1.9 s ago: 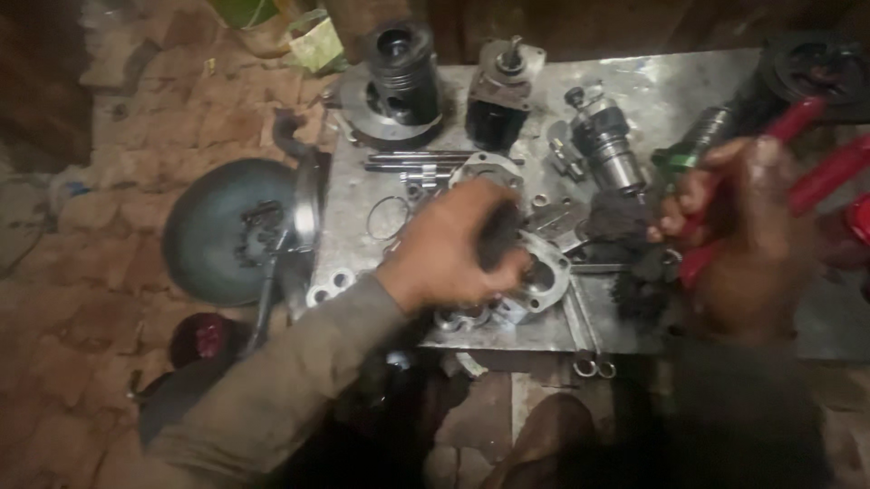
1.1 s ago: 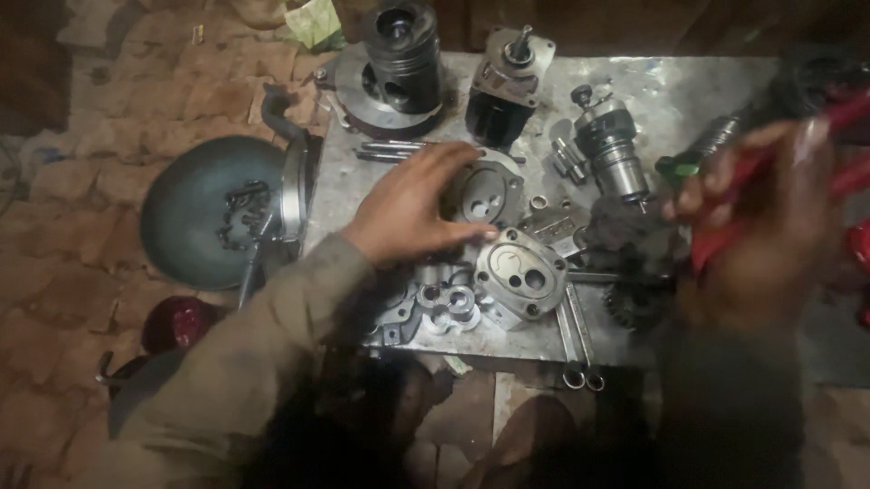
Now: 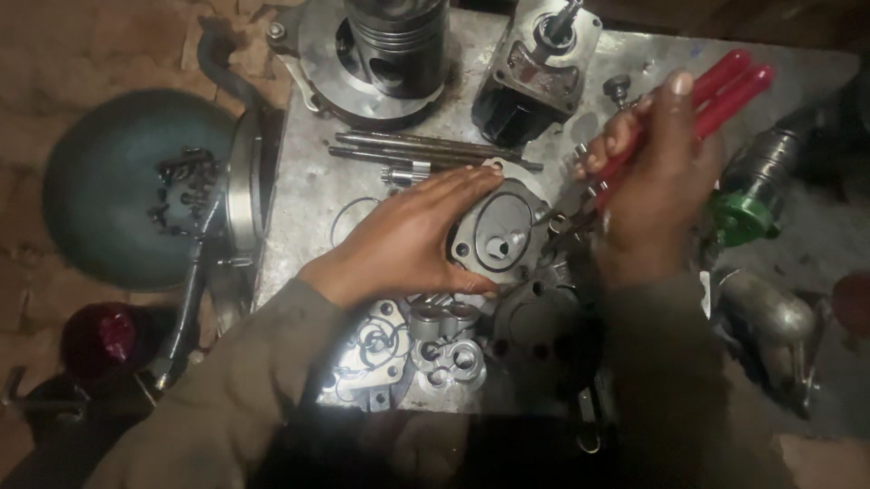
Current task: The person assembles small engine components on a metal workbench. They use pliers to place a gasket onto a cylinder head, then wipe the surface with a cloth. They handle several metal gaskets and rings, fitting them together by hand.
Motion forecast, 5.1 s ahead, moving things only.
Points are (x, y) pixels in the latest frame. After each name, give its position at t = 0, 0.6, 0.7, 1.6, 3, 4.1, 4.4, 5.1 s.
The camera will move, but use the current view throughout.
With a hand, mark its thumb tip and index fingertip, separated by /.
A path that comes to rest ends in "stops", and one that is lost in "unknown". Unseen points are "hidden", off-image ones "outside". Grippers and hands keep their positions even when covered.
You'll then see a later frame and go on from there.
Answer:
metal cover plate with two ports: (541, 330) (541, 330) (541, 330) (541, 330) (541, 330) (481, 191) (495, 194) (494, 224)
left hand: (489, 297)/(498, 174) (494, 296)/(506, 174) (493, 295)/(509, 177) (365, 256)/(303, 204) outside (502, 237)/(460, 153) (511, 236)/(473, 149) (505, 407)/(614, 329)
right hand: (687, 81)/(642, 118) (639, 93)/(627, 111) (640, 102)/(625, 128) (811, 117)/(748, 158) outside/(780, 212) outside/(845, 211) outside/(845, 221) outside

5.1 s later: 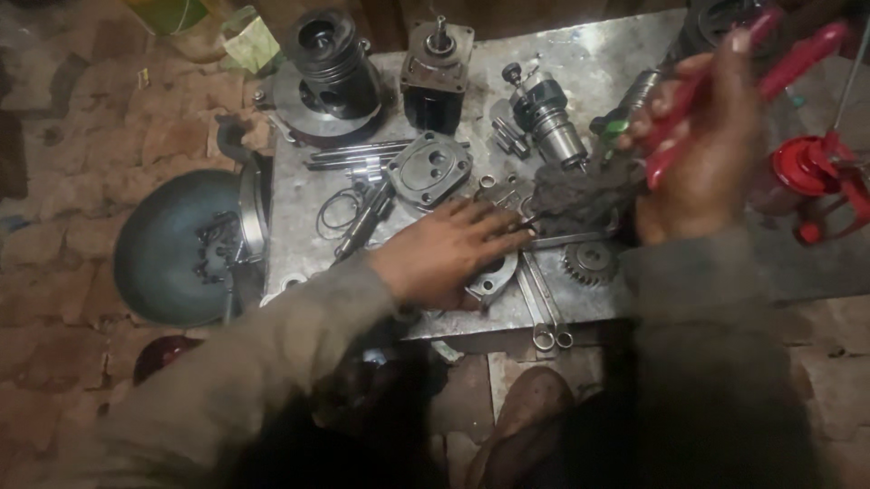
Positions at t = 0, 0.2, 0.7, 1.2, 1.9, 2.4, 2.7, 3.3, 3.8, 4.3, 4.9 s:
red-handled pliers: (687, 129) (790, 94) (655, 164) (639, 238) stops
dark grey rag: (582, 197) (582, 197) (582, 197) (626, 148) (280, 293) (305, 295) (332, 262) (476, 177) (492, 187) (479, 205) (585, 219)
left hand: (479, 315)/(541, 228) (443, 299)/(469, 208) (307, 281)/(282, 227) (287, 272)/(255, 226) (310, 307)/(349, 268) (323, 309)/(337, 278) (329, 274)/(331, 253) (376, 323)/(374, 280) (358, 249)/(355, 238) (337, 258)/(329, 231) (281, 248)/(261, 216)
right hand: (738, 61)/(690, 92) (709, 103)/(749, 86) (636, 177)/(677, 134) (626, 185)/(630, 145) (359, 287)/(303, 244) (364, 320)/(337, 272) (370, 275)/(372, 250) (496, 170)/(517, 138) (492, 180)/(505, 150) (497, 166)/(501, 166) (562, 209)/(593, 204)

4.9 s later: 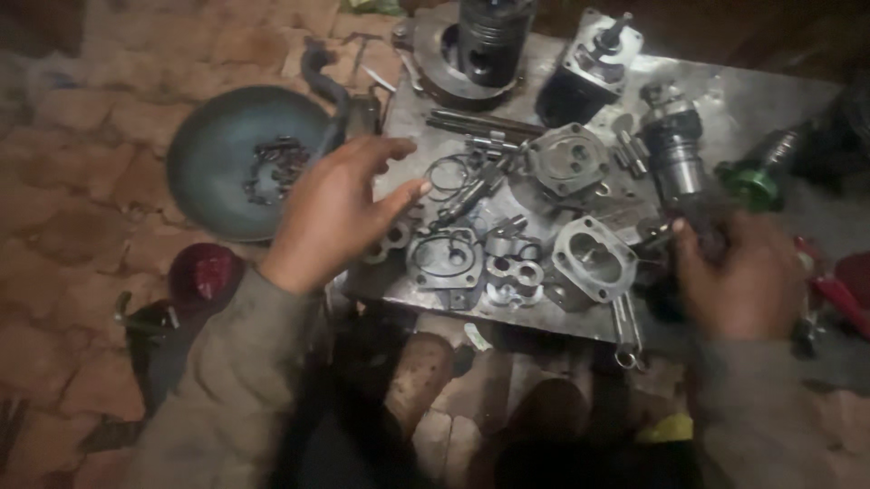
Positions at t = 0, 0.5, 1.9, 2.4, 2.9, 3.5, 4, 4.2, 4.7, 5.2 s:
dark grey rag: (707, 244) (689, 273) (689, 273) (689, 273) (689, 273) (689, 273) (689, 273) (689, 273) (733, 222) (604, 247)
figure-eight metal bushing block: (387, 242) hidden (366, 216) (318, 172) (341, 180) (357, 197) (404, 211) (436, 216) (497, 223) (515, 258)
left hand: (426, 187)/(408, 148) (408, 235)/(400, 174) (369, 233)/(351, 214) (301, 180)/(326, 171) (333, 194)/(348, 185) (382, 195)/(373, 177) (424, 230)/(400, 178) (461, 246)/(438, 182) (518, 257)/(497, 217) (534, 280)/(539, 246)
right hand: (681, 229)/(712, 232) (549, 280)/(558, 233) (451, 263)/(451, 250) (418, 292)/(428, 275) (421, 298)/(424, 292) (493, 225)/(492, 227) (445, 266)/(450, 211) (524, 246)/(535, 200) (745, 222)/(776, 191) (581, 241)/(601, 200)

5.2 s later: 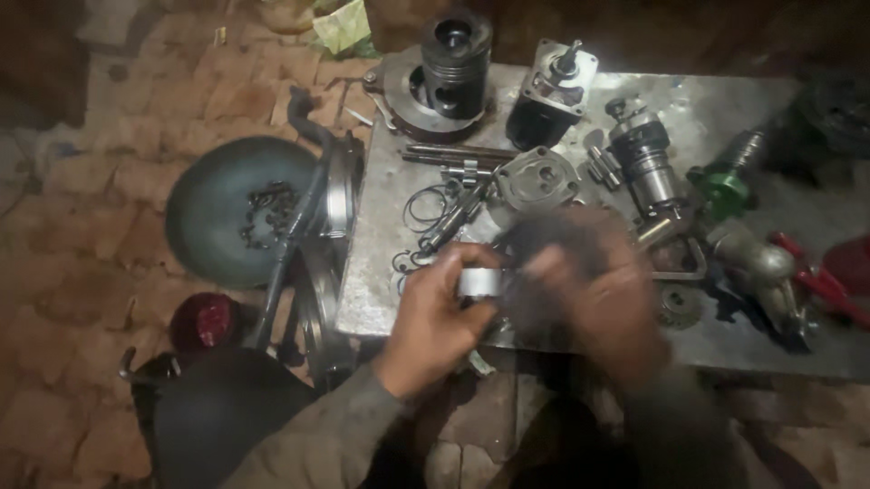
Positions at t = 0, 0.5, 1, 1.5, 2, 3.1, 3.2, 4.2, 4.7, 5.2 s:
dark grey rag: (557, 265) (500, 273) (507, 259) (511, 273) (854, 230) hidden hidden hidden hidden hidden
figure-eight metal bushing block: (478, 283) hidden hidden hidden (391, 248) (354, 241) (357, 246) (380, 238) (403, 255) (405, 255)
thin blue seal: hidden hidden hidden hidden hidden hidden hidden (459, 238) (418, 243) (428, 246)
left hand: (501, 301)/(502, 269) (494, 292)/(495, 249) (488, 265)/(505, 258) (491, 259)/(508, 244) (385, 243)/(389, 232) (365, 267)/(351, 231) (368, 272)/(355, 236) (366, 252)/(375, 227) (375, 253)/(395, 238) (392, 265)/(390, 219)
right hand: (536, 262)/(551, 222) (517, 280)/(535, 237) (515, 283)/(528, 235) (553, 304)/(535, 252) (793, 249)/(838, 215) (432, 282)/(441, 276) (434, 281)/(439, 278) (469, 235)/(462, 219) (436, 251)/(432, 239) (441, 257)/(440, 254)

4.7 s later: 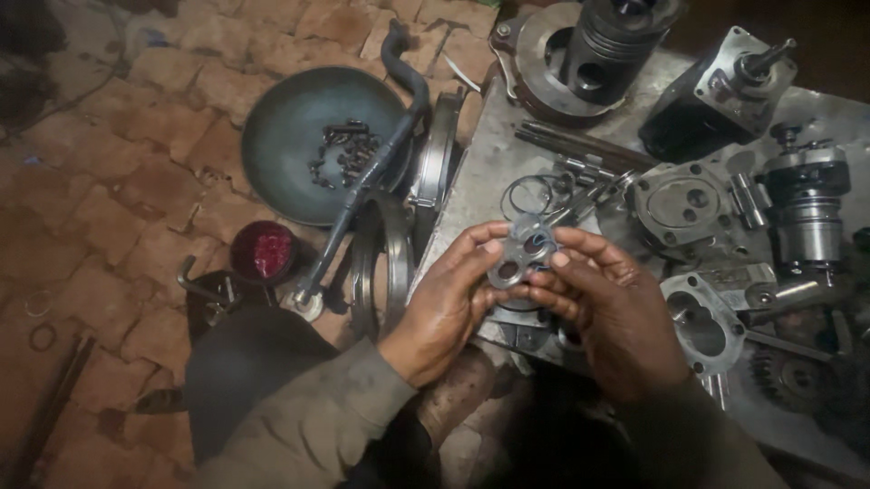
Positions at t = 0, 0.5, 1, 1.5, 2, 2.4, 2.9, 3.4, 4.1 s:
figure-eight metal bushing block: (519, 255) (528, 259) (535, 262) (527, 262) (514, 264) (510, 269) (507, 270) (508, 258) (531, 263)
thin blue seal: (538, 244) (550, 252) (540, 259) (531, 259) (517, 260) (512, 264) (511, 266) (512, 255) (535, 258)
left hand: (494, 247)/(514, 232) (514, 269)/(516, 210) (522, 275)/(521, 210) (506, 256)/(513, 216) (507, 259)/(502, 221) (512, 271)/(501, 225) (499, 266)/(494, 228) (502, 267)/(497, 212) (501, 259)/(518, 224)
right hand: (561, 261)/(554, 243) (564, 270)/(561, 264) (556, 270)/(564, 269) (547, 276)/(559, 275) (537, 284)/(547, 269) (529, 295)/(535, 268) (522, 310)/(531, 267) (537, 291)/(538, 256) (564, 283)/(559, 249)

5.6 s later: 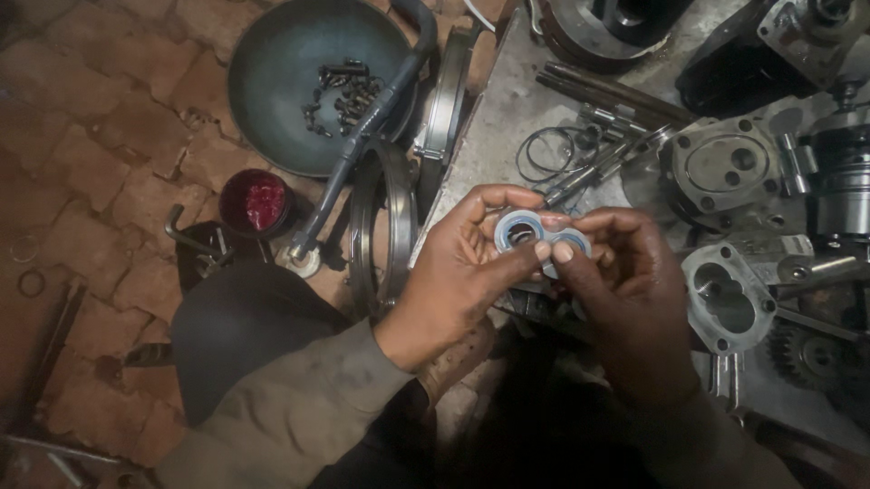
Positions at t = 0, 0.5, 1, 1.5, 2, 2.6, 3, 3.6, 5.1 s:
figure-eight metal bushing block: (541, 242) (536, 243) (531, 239) (509, 219) (503, 207) (506, 211) (504, 209) (504, 216) (540, 253)
thin blue seal: (542, 235) (538, 236) (534, 232) (512, 212) (505, 200) (508, 204) (507, 203) (507, 209) hidden
black curved rubber seal: hidden hidden hidden hidden (540, 247) (543, 248) (540, 249) (594, 244) (550, 255)
left hand: (542, 243)/(541, 202) (531, 245)/(535, 204) (523, 236)/(526, 199) (499, 218)/(499, 179) (459, 181)/(488, 170) (460, 180)/(491, 170) (460, 181)/(491, 170) (461, 185)/(492, 180) (527, 234)/(551, 223)
right hand: (561, 253)/(576, 228) (579, 246)/(569, 228) (559, 271)/(564, 226) (663, 214)/(673, 188) (564, 271)/(571, 258) (559, 277)/(567, 262) (554, 267)/(564, 253) (608, 263)/(612, 260) (561, 277)/(562, 255)

